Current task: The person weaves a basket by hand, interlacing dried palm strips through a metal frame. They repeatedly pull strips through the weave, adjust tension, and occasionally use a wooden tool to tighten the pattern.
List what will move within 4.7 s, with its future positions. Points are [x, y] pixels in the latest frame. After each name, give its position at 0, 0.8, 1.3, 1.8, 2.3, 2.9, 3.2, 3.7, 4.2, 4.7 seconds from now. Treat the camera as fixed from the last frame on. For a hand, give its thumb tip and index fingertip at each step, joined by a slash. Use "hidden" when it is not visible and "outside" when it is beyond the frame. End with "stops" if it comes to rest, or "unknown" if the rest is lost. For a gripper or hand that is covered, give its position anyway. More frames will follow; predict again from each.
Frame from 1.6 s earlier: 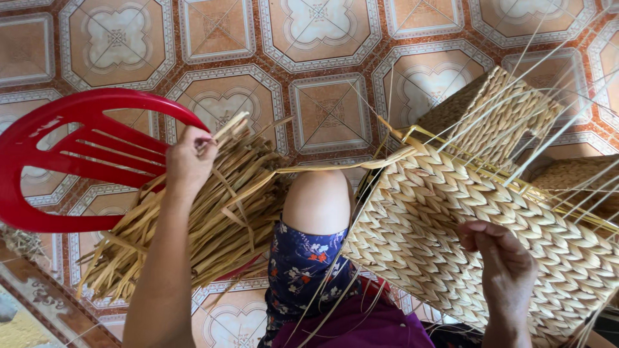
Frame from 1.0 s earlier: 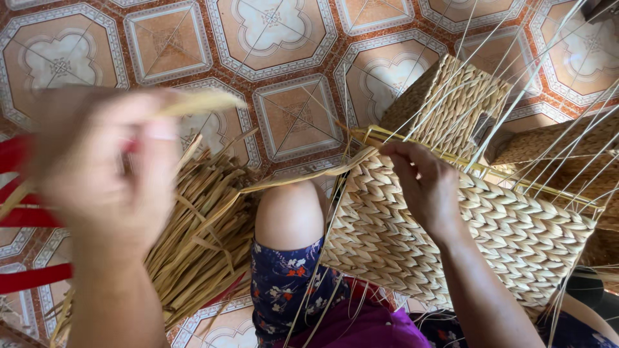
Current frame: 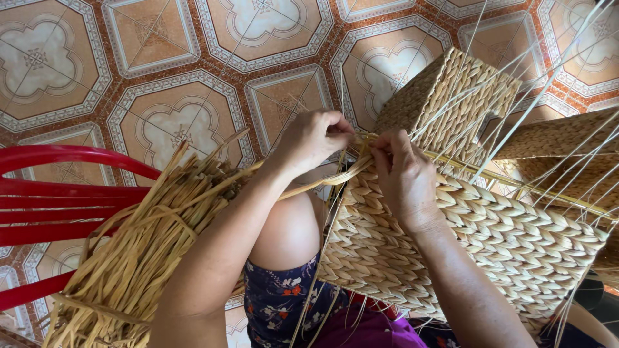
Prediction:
long dried palm strip: [237, 174] [231, 163] [238, 157] [237, 163] [242, 157] [250, 180] [260, 184] [255, 162] [255, 172] [258, 175]
doubled dried palm strip: [295, 191] [295, 191] [295, 191] [283, 192] [289, 195] [282, 195] [287, 196] [288, 164] [293, 174] [372, 150]
left hand: [350, 139]/[346, 136] [346, 156]/[340, 147] [369, 225]/[364, 200] [360, 168]/[352, 160] [365, 165]/[359, 164] [354, 165]/[351, 152] [365, 160]/[355, 153] [349, 144]/[350, 136] [356, 145]/[362, 149] [366, 154]/[373, 151]
right hand: [376, 147]/[384, 143] [379, 140]/[383, 134] [355, 138]/[357, 143] [358, 136]/[358, 135] [359, 130]/[358, 132] [355, 131]/[354, 136] [357, 139]/[353, 138] [358, 136]/[360, 139] [372, 122]/[370, 124] [384, 138]/[382, 138]

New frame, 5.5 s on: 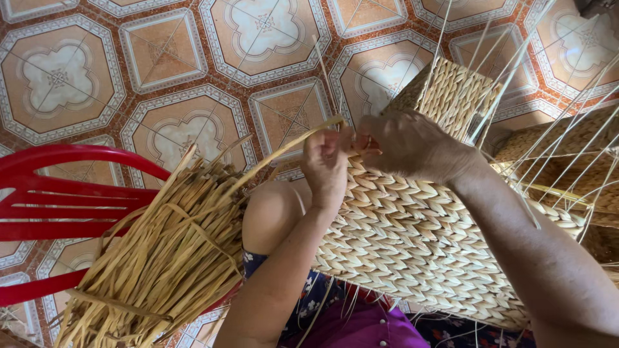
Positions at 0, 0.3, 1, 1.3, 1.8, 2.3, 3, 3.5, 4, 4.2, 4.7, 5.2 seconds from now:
long dried palm strip: [253, 172] [240, 163] [254, 185] [217, 177] [214, 202] [230, 209] [476, 196] [488, 216] [493, 212] [459, 237] [426, 225] [480, 235]
doubled dried palm strip: [360, 147] [371, 156] [374, 188] [385, 230] [402, 242] [410, 238] stops
left hand: [347, 130]/[342, 137] [340, 131]/[338, 133] [344, 136]/[337, 127] [346, 126]/[338, 119] [325, 146]/[325, 145] [347, 155]/[343, 136] [351, 144]/[352, 138] [362, 151]/[368, 143] [361, 143]/[364, 140] [358, 143]/[361, 138] [363, 143]/[364, 138] [368, 148]/[370, 147]
right hand: [374, 151]/[378, 146] [390, 163]/[392, 161] [375, 218]/[383, 208] [407, 268]/[416, 256] [436, 300]/[448, 300] [443, 263]/[438, 245] [415, 179]/[401, 177] [448, 193]/[434, 185] [413, 167]/[402, 147] [381, 139]/[381, 128] [412, 171]/[382, 165] [427, 152]/[430, 139]

